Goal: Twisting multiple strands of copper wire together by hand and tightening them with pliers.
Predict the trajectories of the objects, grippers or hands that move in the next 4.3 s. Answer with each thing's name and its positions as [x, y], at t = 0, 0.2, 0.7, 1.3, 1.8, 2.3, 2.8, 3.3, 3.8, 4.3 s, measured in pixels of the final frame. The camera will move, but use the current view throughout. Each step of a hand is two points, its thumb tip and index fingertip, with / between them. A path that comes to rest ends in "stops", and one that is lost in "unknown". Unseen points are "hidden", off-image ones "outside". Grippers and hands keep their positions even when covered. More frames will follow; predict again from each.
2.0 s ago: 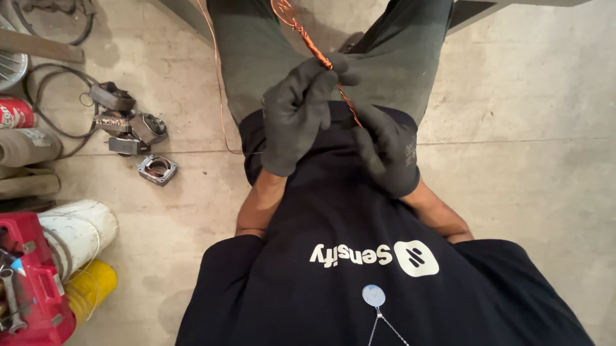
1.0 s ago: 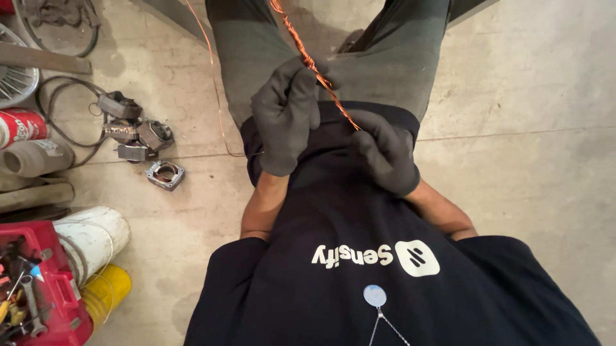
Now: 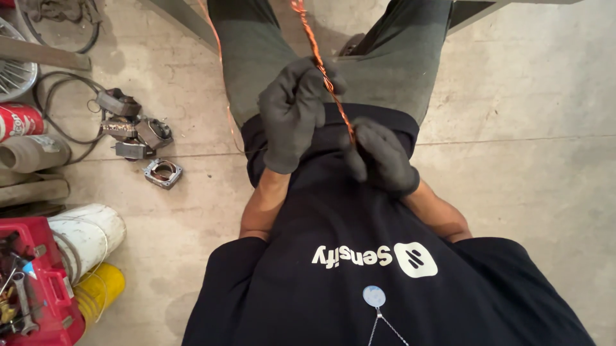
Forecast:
twisted copper wire bundle: [324, 75] [322, 73] [315, 66] [315, 69] [320, 67] [323, 73] [322, 71] [322, 71] [324, 76] [321, 70]
left hand: [313, 72]/[327, 73] [313, 74]/[321, 70] [315, 69]/[324, 72] [314, 70]/[324, 75] [316, 73]/[330, 81] [315, 73]/[327, 77] [316, 74]/[327, 82] [317, 74]/[332, 83] stops
right hand: [358, 129]/[342, 146] [357, 138]/[358, 120] [350, 141]/[349, 123] [363, 131]/[351, 121] [359, 133]/[367, 154] [367, 127]/[349, 132] [351, 142]/[355, 118] [362, 133]/[360, 150] [367, 141]/[358, 161] [362, 136]/[356, 118]

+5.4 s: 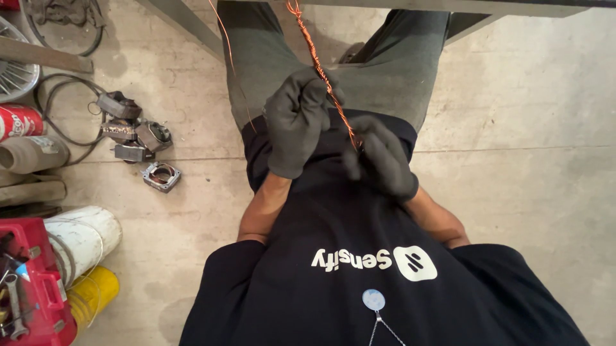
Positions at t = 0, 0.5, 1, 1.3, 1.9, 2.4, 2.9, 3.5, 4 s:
left hand: [320, 78]/[333, 93] [327, 81]/[337, 96] [319, 78]/[332, 85] [323, 82]/[331, 86] [326, 82]/[332, 88] [322, 79]/[326, 81] [324, 80]/[334, 85] [330, 85]/[339, 92] [332, 87]/[339, 92]
right hand: [369, 138]/[347, 129] [369, 138]/[356, 156] [367, 139]/[359, 114] [364, 138]/[343, 154] [368, 138]/[353, 141] [351, 148]/[362, 121] [365, 131]/[351, 152] [372, 141]/[388, 162] [379, 136]/[368, 120]

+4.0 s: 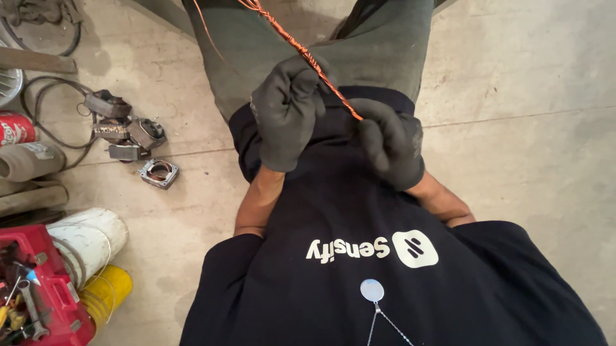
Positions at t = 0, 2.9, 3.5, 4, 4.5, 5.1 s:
twisted copper wire bundle: [306, 56] [324, 48] [336, 48] [343, 48] [350, 49] [323, 45]
red-handled pliers: hidden [416, 17] [423, 51] [416, 48] [420, 52] [425, 35]
left hand: [309, 71]/[319, 76] [325, 68]/[332, 87] [333, 73]/[336, 65] [336, 78]/[322, 90] [339, 82]/[323, 97] [322, 63]/[328, 48]
right hand: [367, 120]/[354, 103] [420, 74]/[426, 27] [472, 51]/[440, 22] [465, 46]/[442, 24] [448, 38]/[455, 17] [462, 24]/outside

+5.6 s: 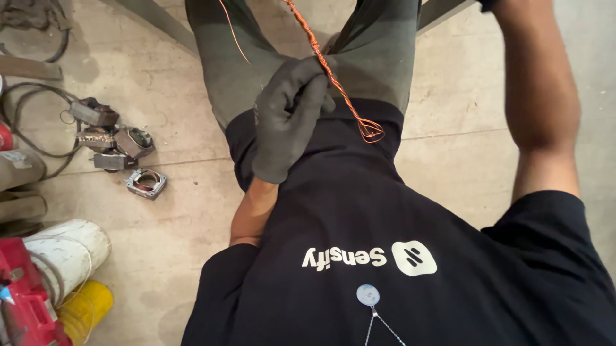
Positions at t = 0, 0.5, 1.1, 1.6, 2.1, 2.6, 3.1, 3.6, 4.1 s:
twisted copper wire bundle: [322, 62] [308, 57] [297, 77] [303, 74] [315, 78] [314, 69] [316, 79] [322, 70] [320, 71]
left hand: [318, 77]/[329, 69] [307, 72]/[319, 76] [315, 87]/[323, 96] [318, 86]/[326, 82] [324, 88]/[331, 98] [317, 85]/[324, 82] [321, 85]/[324, 94] [337, 93]/[331, 81] [337, 95]/[326, 76]

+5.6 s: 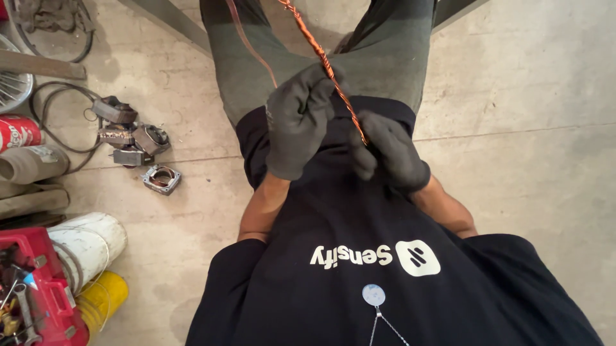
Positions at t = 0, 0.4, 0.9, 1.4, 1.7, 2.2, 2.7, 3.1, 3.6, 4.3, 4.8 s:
twisted copper wire bundle: [327, 67] [329, 68] [322, 69] [323, 71] [322, 69] [321, 67] [327, 66] [330, 65] [383, 54] [352, 65] [348, 58]
left hand: [326, 81]/[335, 77] [324, 81]/[339, 77] [323, 76]/[333, 78] [322, 79]/[338, 87] [317, 76]/[334, 80] [321, 76]/[332, 83] [325, 76]/[331, 86] [320, 77]/[324, 66] [321, 93]/[353, 69] [347, 100]/[343, 104] [363, 88]/[326, 111]
right hand: [367, 121]/[361, 148] [357, 132]/[355, 129] [354, 136]/[347, 130] [357, 125]/[356, 159] [358, 120]/[346, 138] [358, 127]/[348, 116] [353, 133]/[342, 140] [341, 145]/[347, 113] [390, 118]/[375, 124] [382, 137]/[370, 144] [366, 123]/[379, 105]

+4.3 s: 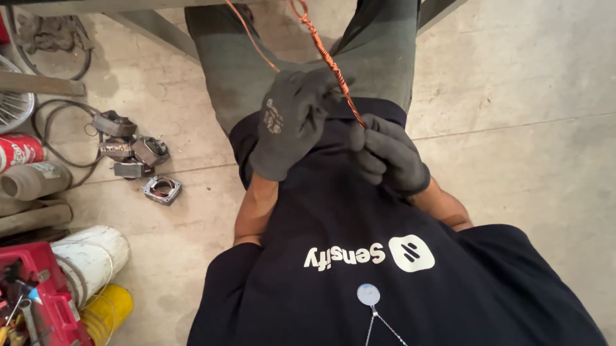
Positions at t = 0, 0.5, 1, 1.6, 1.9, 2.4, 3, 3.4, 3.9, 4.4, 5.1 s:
twisted copper wire bundle: [333, 66] [329, 60] [367, 42] [380, 41] [333, 54] [316, 54] [315, 63] [317, 65] [306, 61] stops
left hand: [328, 100]/[327, 104] [343, 87]/[310, 112] [198, 101]/[236, 16] [302, 81]/[289, 28] [362, 79]/[356, 51] [338, 64]/[339, 59] [335, 80]/[341, 71] [342, 85]/[345, 75] [320, 73]/[329, 65] [322, 69]/[329, 67] [309, 70]/[319, 65]
right hand: [368, 135]/[356, 143] [352, 122]/[364, 104] [392, 97]/[381, 79] [396, 103]/[394, 77] [373, 113]/[371, 87] [360, 112]/[358, 89] [367, 119]/[350, 117] [364, 125]/[367, 156] [358, 123]/[348, 111] [353, 130]/[352, 115] [345, 128]/[342, 110]

